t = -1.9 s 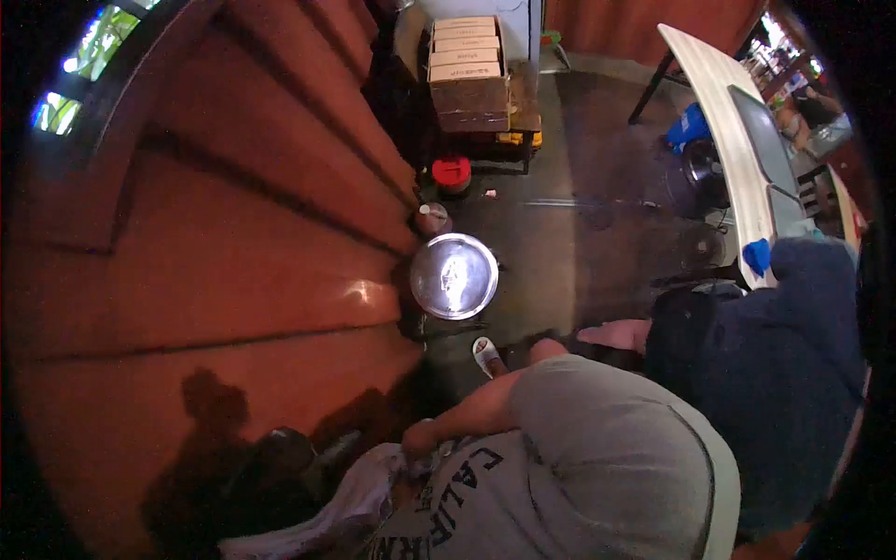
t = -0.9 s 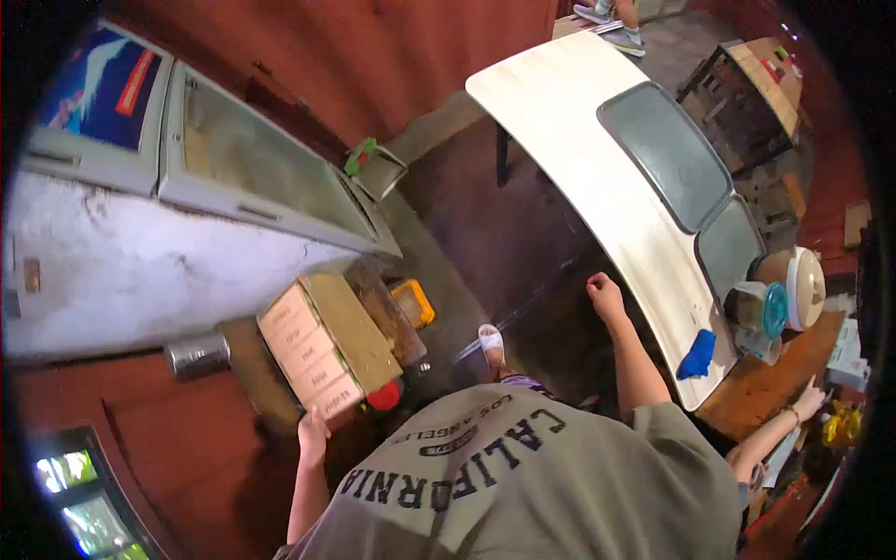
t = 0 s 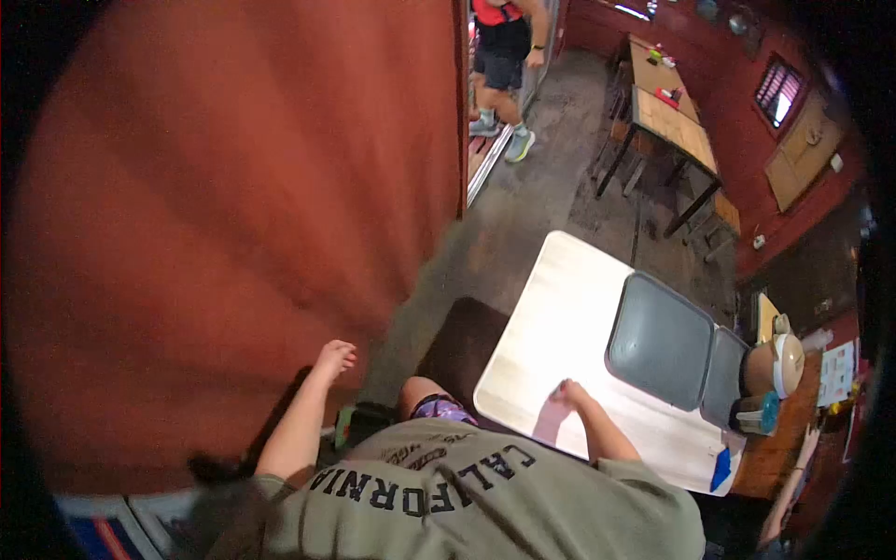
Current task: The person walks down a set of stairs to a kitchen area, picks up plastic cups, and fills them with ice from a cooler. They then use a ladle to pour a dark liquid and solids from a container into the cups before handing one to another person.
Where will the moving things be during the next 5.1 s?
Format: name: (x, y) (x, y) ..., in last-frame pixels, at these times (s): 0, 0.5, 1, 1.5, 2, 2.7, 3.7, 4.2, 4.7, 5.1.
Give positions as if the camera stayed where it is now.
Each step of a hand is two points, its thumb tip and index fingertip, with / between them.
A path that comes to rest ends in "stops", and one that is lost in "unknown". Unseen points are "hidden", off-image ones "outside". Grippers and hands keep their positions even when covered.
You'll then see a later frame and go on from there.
left hand: (350, 345)/(352, 348) (443, 229)/(439, 233) (477, 184)/(475, 183) (522, 81)/(521, 83) (452, 122)/(449, 125) (398, 115)/(398, 118) (369, 125)/(369, 128) (354, 183)/(354, 186) (341, 190)/(343, 191) (307, 218)/(308, 222)
right hand: (552, 399)/(563, 392) (553, 380)/(560, 383) (579, 182)/(587, 191) (606, 150)/(609, 152) (570, 71)/(570, 71) (480, 62)/(479, 63) (428, 91)/(430, 92) (402, 125)/(403, 125) (352, 140)/(352, 141) (329, 159)/(331, 159)

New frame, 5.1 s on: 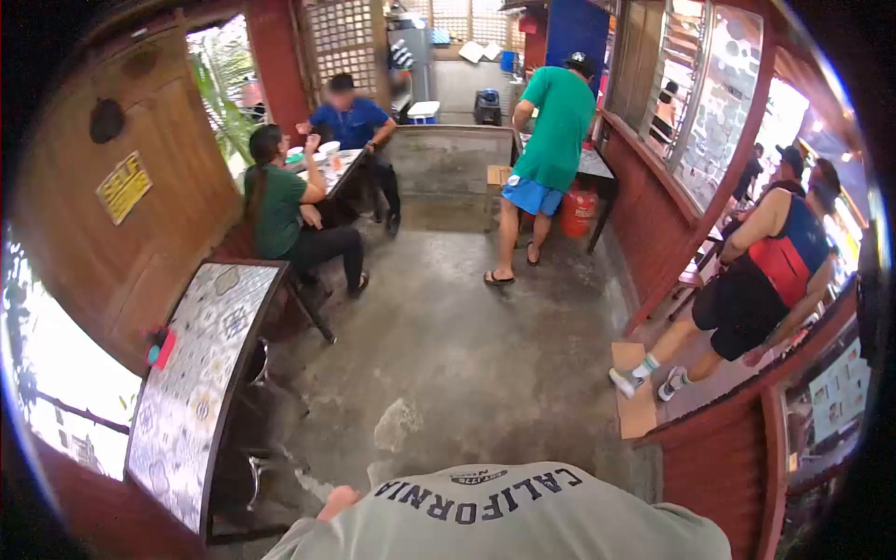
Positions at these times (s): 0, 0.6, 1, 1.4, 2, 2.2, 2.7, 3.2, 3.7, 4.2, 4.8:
left hand: (361, 484)/(354, 490) (337, 312)/(337, 315) (370, 177)/(371, 180) (422, 113)/(424, 111) (394, 51)/(391, 46) (392, 49)/(388, 43) (389, 51)/(386, 44) (384, 54)/(381, 52) (381, 78)/(384, 79) (432, 95)/(433, 97) (443, 77)/(444, 79)
right hand: (582, 460)/(586, 462) (444, 201)/(449, 205) (404, 153)/(407, 157) (426, 110)/(413, 114) (455, 100)/(458, 103) (464, 98)/(468, 101) (467, 92)/(470, 93) (461, 95)/(461, 97) (496, 109)/(497, 111) (465, 84)/(467, 85) (457, 71)/(456, 69)

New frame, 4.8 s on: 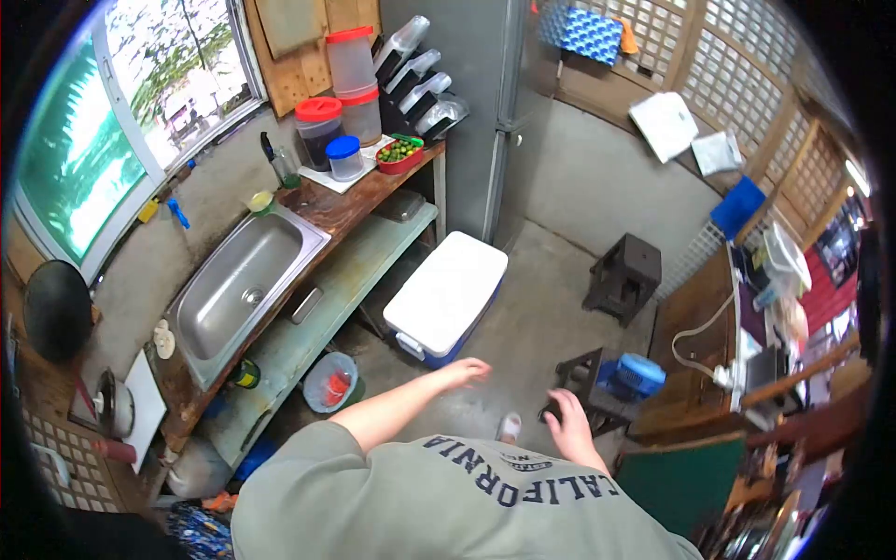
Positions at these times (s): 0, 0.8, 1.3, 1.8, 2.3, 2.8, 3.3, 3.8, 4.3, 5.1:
clear plastic cup: hidden (442, 74) (450, 68) (455, 63) (474, 59) (429, 139) (441, 131) (477, 107) (491, 154) (467, 178)
clear plastic cup: hidden hidden hidden hidden hidden (441, 71) (457, 54) (463, 92) (454, 124) (439, 159)
left hand: (477, 370)/(484, 369) (421, 229)/(418, 225) (441, 199)/(443, 201) (433, 91)/(427, 89) (462, 87)/(452, 84) (447, 151)/(421, 147) (459, 147)/(434, 145) (476, 125)/(468, 128) (465, 149)/(482, 150) (423, 174)/(440, 174)
right hand: (550, 420)/(553, 398) (468, 106)/(462, 96) (451, 72)/(450, 61) (458, 65)/(454, 54) (487, 76)/(489, 65) (444, 66)/(443, 56) (461, 56)/(459, 45) (482, 98)/(468, 105) (489, 120)/(468, 120) (454, 80)/(450, 63)

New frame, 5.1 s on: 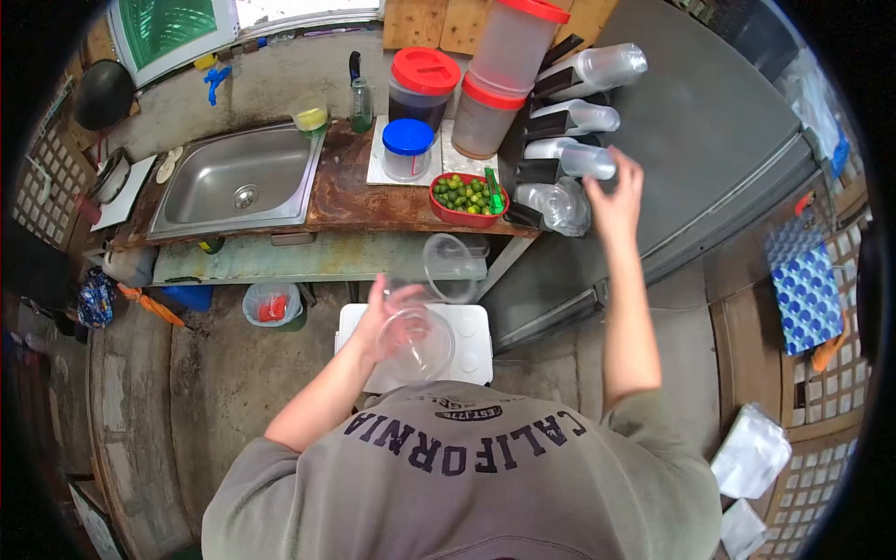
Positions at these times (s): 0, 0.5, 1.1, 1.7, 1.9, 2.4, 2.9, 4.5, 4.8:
clear plastic cup: (413, 343) (373, 353) (385, 345) (370, 338) (372, 353) (387, 365) (387, 372) hidden (476, 310)
clear plastic cup: (435, 273) (357, 299) (373, 276) (435, 250) (438, 267) (443, 277) (435, 284) (561, 305) (541, 292)
clear plastic cup: (588, 161) (587, 157) (613, 156) (501, 273) (502, 304) (455, 305) (459, 314) (560, 352) (555, 341)
clear plastic cup: hidden hidden hidden hidden hidden (497, 297) (509, 311) (576, 506) (559, 477)
left hand: (380, 277)/(419, 290) (313, 309)/(343, 313) (326, 290)/(363, 296) (406, 277)/(457, 282) (410, 280)/(458, 291) (377, 277)/(427, 296) (379, 283)/(427, 302) (559, 325)/(574, 337) (519, 301)/(544, 326)
right hand: (582, 184)/(604, 154) (593, 156)/(612, 137) (629, 151)/(649, 139) (479, 329)/(492, 280) (475, 347)/(484, 293) (504, 342)/(519, 260) (507, 351)/(521, 276) (599, 547)/(635, 506) (589, 521)/(608, 474)

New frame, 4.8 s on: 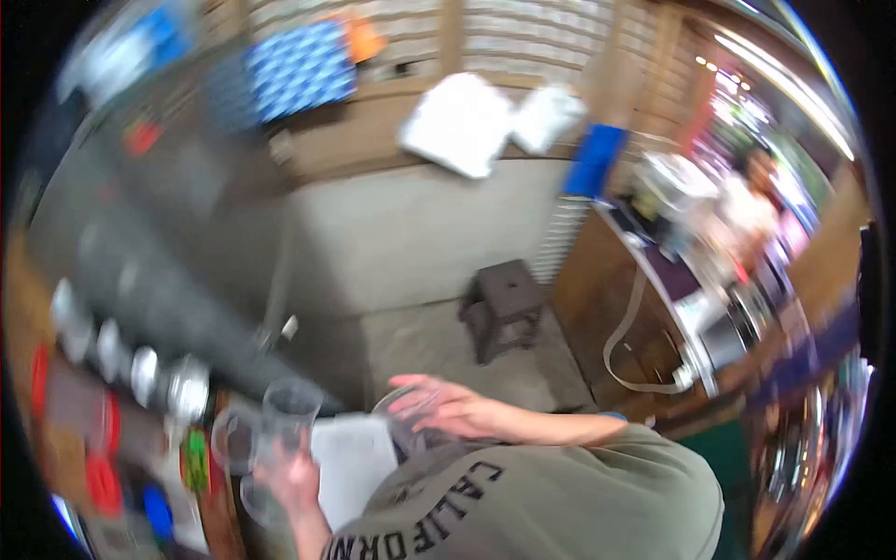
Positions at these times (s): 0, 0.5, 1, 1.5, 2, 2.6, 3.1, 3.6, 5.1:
clear plastic cup: (266, 498) outside outside outside outside outside outside outside (391, 546)
clear plastic cup: (242, 438) outside outside outside outside outside outside outside (360, 540)
clear plastic cup: (291, 413) outside outside outside outside (407, 557) (394, 558) (401, 558) (364, 527)
clear plastic cup: (409, 423) (194, 381) (208, 529) (211, 537) (211, 537) (211, 537) hidden hidden hidden
white cooler lid: (353, 462) (353, 462) (353, 462) (353, 462) (363, 491) (312, 498) (296, 499) stops
white plastic ice scoop: hidden hidden hidden hidden hidden (346, 542) (365, 525) (354, 509) (327, 519)
left hand: (253, 458)/(273, 433) outside outside outside outside outside outside outside (362, 559)/(363, 539)
right hand: (438, 415)/(396, 380) (203, 417)/(178, 370) (219, 550)/(193, 525) (266, 517)/(247, 507) (384, 470)/(402, 463) (284, 474)/(296, 477) (372, 500)/(366, 498) (357, 491)/(357, 489) (322, 485)/(318, 486)

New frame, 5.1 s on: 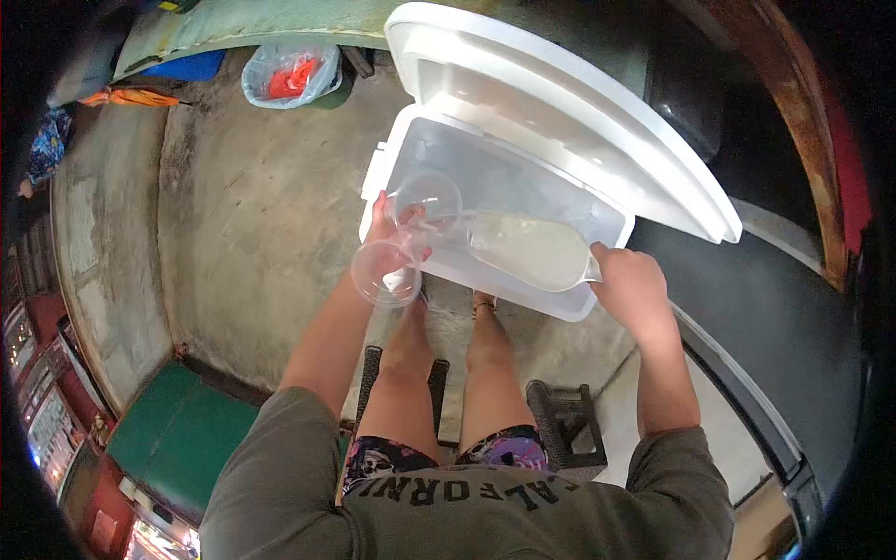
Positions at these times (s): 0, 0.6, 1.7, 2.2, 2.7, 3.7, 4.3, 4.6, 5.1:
clear plastic cup: (388, 273) (358, 285) (307, 315) (312, 318) (310, 319) (407, 265) (355, 301) stops
clear plastic cup: (426, 207) (397, 228) (329, 262) (336, 268) (335, 258) (458, 213) (398, 246) (389, 247) (391, 243)
clear plastic cup: (451, 238) (434, 252) (395, 261) (399, 268) (400, 259) (472, 248) (433, 263) stops
white plastic ice scoop: (532, 251) (570, 229) (455, 183) (443, 180) (464, 183) (582, 254) (467, 182) (451, 184) (441, 176)
left hand: (378, 194)/(425, 207) (409, 239)/(415, 212) (312, 231)/(352, 241) (322, 237)/(356, 249) (317, 233)/(351, 234) (422, 180)/(461, 195) (364, 216)/(402, 222) (355, 216)/(390, 221) (355, 217)/(388, 221)
right hand: (603, 278)/(603, 261) (610, 276)/(612, 258) (484, 199)/(487, 193) (460, 198)/(469, 190) (484, 222)/(498, 201) (630, 320)/(641, 278) (480, 197)/(486, 193) (471, 192)/(475, 185) (469, 200)/(476, 186)

